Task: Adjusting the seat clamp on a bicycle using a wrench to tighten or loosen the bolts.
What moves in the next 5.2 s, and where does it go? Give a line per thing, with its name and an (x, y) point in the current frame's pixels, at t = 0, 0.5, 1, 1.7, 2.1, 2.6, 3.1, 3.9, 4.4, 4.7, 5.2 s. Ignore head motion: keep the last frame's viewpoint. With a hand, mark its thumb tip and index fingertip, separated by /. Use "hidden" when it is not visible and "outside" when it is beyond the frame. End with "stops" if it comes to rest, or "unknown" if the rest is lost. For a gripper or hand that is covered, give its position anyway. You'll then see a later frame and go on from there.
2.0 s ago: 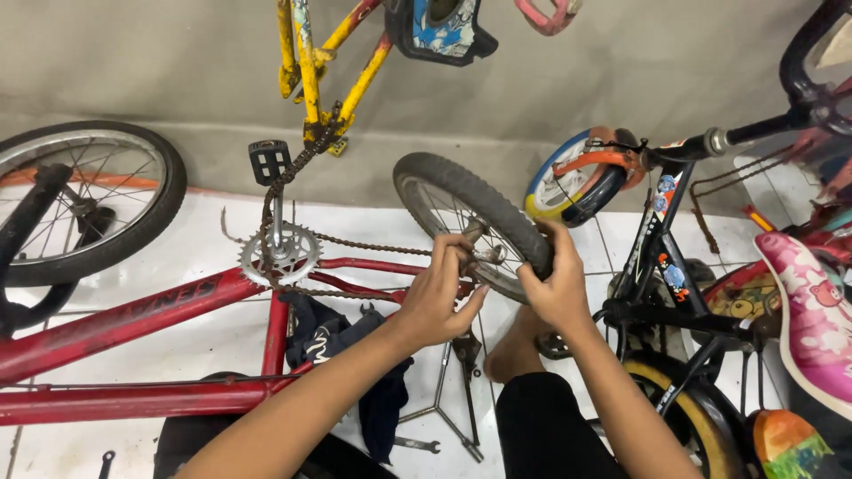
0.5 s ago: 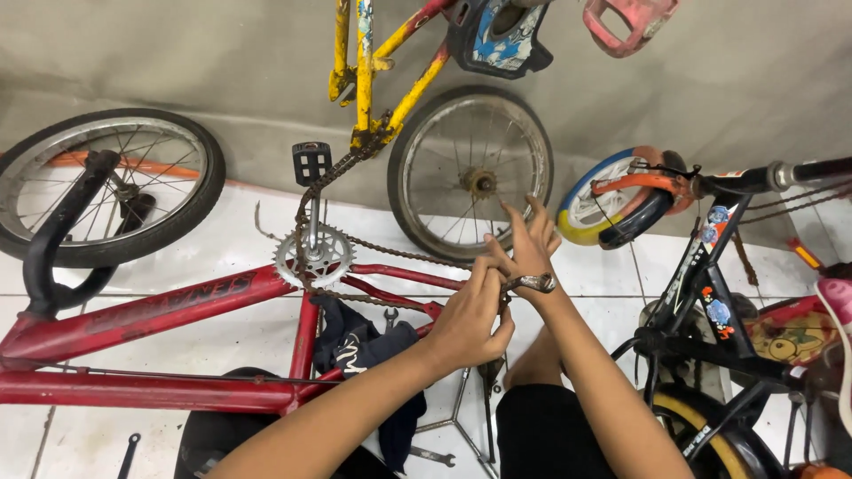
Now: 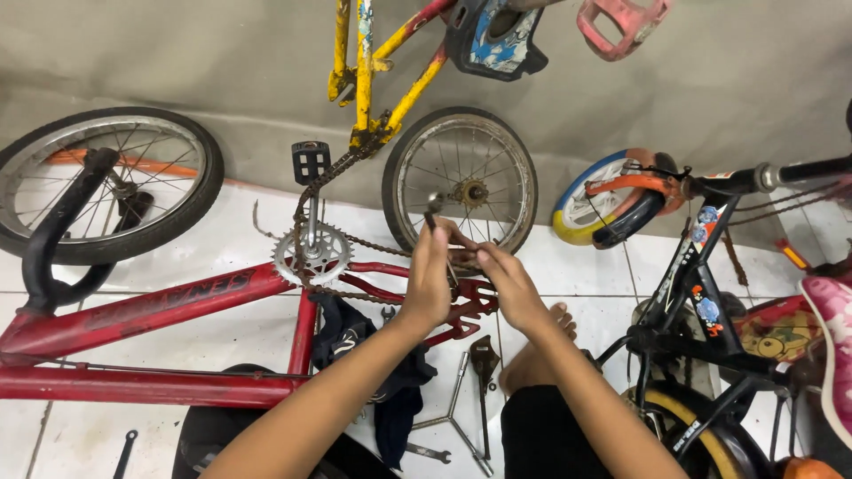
red bicycle with black saddle: (240, 282) (240, 282) (240, 282) (240, 282) (240, 282) (246, 304) (248, 309) (266, 292) (265, 278) (259, 272) (235, 293)
dark ring wrench: (439, 239) (420, 271) (366, 309) (367, 322) (375, 318) (309, 397) (308, 384) (308, 364) (369, 344) (360, 327) (388, 371)
left hand: (437, 229)/(462, 245) (417, 303)/(425, 296) (159, 443)/(156, 406) (206, 459)/(193, 429) outside/(187, 461) (207, 476)/(203, 448) (172, 440)/(181, 413) (252, 430)/(239, 412) (260, 409)/(260, 416) (274, 396)/(273, 415) (271, 408)/(274, 387)
right hand: (480, 252)/(465, 253) (422, 306)/(415, 308) (379, 351)/(383, 334) (373, 353)/(379, 327) (370, 354)/(385, 328) outside/(336, 415) outside/(336, 419) (313, 461)/(342, 405) (345, 391)/(341, 406) (336, 375)/(335, 395) (389, 414)/(381, 387)

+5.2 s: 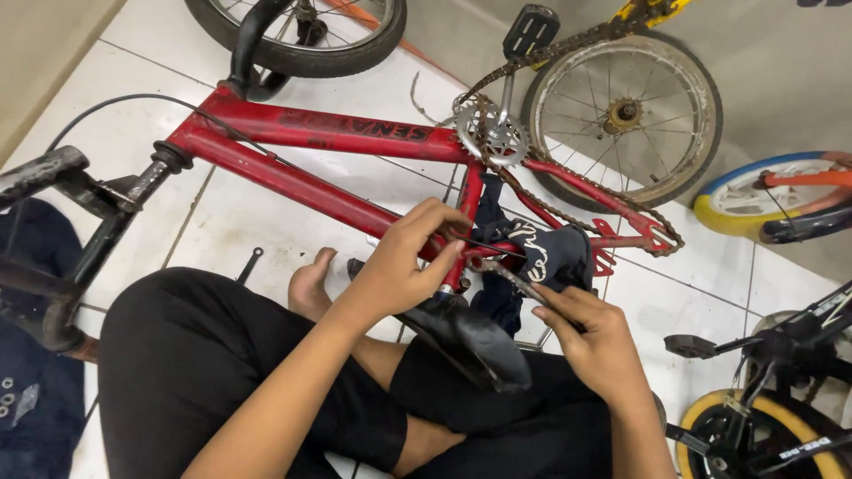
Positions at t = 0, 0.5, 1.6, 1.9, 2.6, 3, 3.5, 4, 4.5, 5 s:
dark ring wrench: (519, 283) (510, 297) (605, 313) (550, 314) (556, 336) (556, 336) (556, 336) (556, 336) hidden hidden
silver open-end wrench: hidden hidden (470, 304) (470, 304) (470, 304) (456, 299) (440, 295) (474, 291) (552, 320) (500, 306)
left hand: (457, 248)/(466, 229) (456, 293)/(470, 283) (638, 393)/(648, 373) (576, 345)/(560, 317) (451, 296)/(450, 286) (445, 302)/(431, 282) (400, 427)/(368, 434) (478, 274)/(497, 241) (437, 252)/(469, 227) (467, 274)/(477, 269)
right hand: (537, 315)/(534, 286) (544, 323)/(530, 298) (622, 347)/(622, 339) (571, 336)/(565, 326) (481, 314)/(482, 308) (454, 291)/(466, 275) (438, 302)/(454, 297) (478, 317)/(482, 321) (590, 342)/(563, 342) (512, 318)/(506, 318)

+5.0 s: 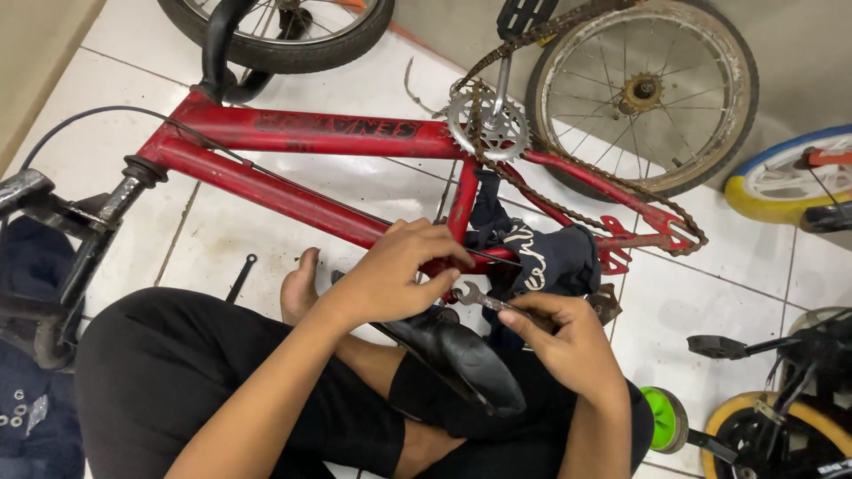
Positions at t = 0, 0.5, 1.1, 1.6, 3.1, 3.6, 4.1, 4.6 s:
silver open-end wrench: (495, 305) (490, 306) (492, 306) (493, 308) (501, 304) (574, 297) (495, 308) (485, 305)
left hand: (455, 273)/(467, 267) (454, 278)/(471, 287) (464, 306)/(468, 297) (460, 293)/(469, 293) (485, 328)/(495, 304) (488, 266)/(495, 266) (458, 240)/(473, 235) (462, 250)/(478, 247)
right hand: (509, 317)/(504, 318) (506, 319)/(500, 318) (509, 317)/(499, 308) (504, 324)/(495, 305) (519, 301)/(529, 299) (545, 296)/(525, 298) (503, 315)/(491, 301) (487, 317)/(474, 302)

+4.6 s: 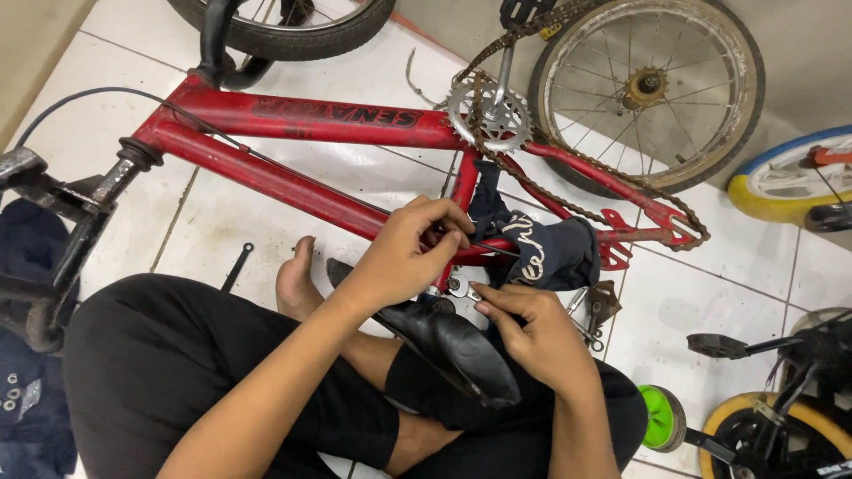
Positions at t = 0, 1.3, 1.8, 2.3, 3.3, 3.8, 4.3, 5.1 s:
silver open-end wrench: (478, 295) (503, 299) (479, 299) (475, 300) (479, 290) (483, 299) (508, 314) (490, 307)
left hand: (455, 240)/(470, 237) (438, 245)/(436, 233) (439, 245)/(439, 226) (437, 242)/(438, 232) (439, 245)/(441, 225) (438, 243)/(441, 223) (439, 243)/(436, 234) (440, 243)/(438, 232)
right hand: (480, 308)/(467, 292) (508, 319)/(501, 290) (485, 322)/(477, 292) (479, 329)/(471, 292) (484, 299)/(476, 281) (487, 316)/(490, 300) (514, 334)/(507, 311) (489, 316)/(491, 315)

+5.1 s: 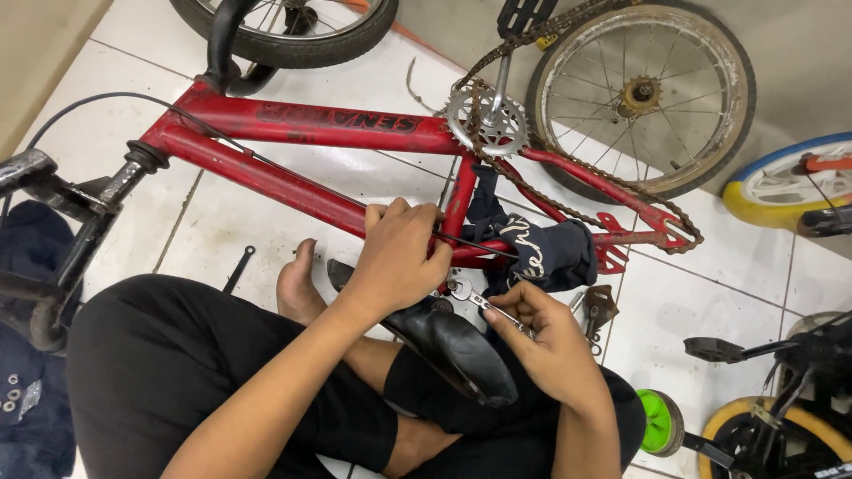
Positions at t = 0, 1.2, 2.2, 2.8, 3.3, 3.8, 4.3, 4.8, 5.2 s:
silver open-end wrench: (490, 309) (479, 292) (471, 313) (471, 311) (468, 315) (479, 310) (489, 291) (516, 299) (485, 300)
left hand: (442, 246)/(439, 236) (442, 252)/(440, 232) (443, 249)/(437, 244) (443, 249)/(438, 245) (449, 253)/(435, 244) (462, 251)/(440, 235) (460, 252)/(440, 239) (455, 244)/(439, 239) (455, 242)/(440, 236)
right hand: (489, 317)/(491, 316) (484, 295)/(480, 289) (471, 333)/(472, 327) (468, 330)/(474, 326) (472, 340)/(467, 316) (486, 338)/(481, 306) (500, 304)/(500, 285) (519, 314)/(522, 301) (492, 317)/(495, 307)

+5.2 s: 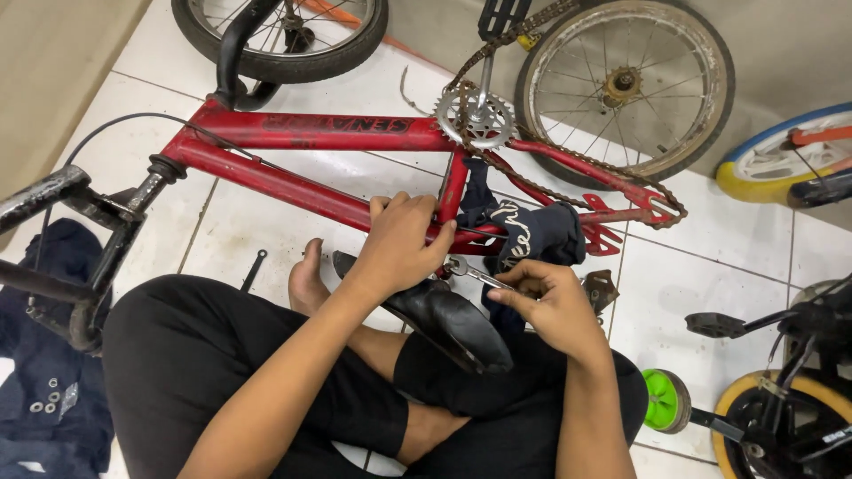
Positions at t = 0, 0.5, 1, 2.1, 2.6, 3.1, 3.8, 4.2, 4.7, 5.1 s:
silver open-end wrench: (486, 279) (476, 290) (473, 294) (468, 291) stops
left hand: (453, 225)/(439, 222) (454, 225)/(438, 219) (457, 247)/(436, 226) (470, 259)/(432, 219) (468, 255)/(425, 219) (473, 269)/(427, 224) (467, 280)/(429, 226) (460, 242)/(432, 224) (466, 276)/(430, 222) (462, 274)/(434, 217)
right hand: (494, 295)/(497, 286) (484, 312)/(488, 307) (477, 319)/(480, 311) (492, 337)/(477, 319) (484, 332)/(473, 313) (472, 326)/(472, 315) (479, 332)/(473, 304) (480, 326)/(474, 308) (479, 320)/(475, 306) (471, 297)/(462, 304)

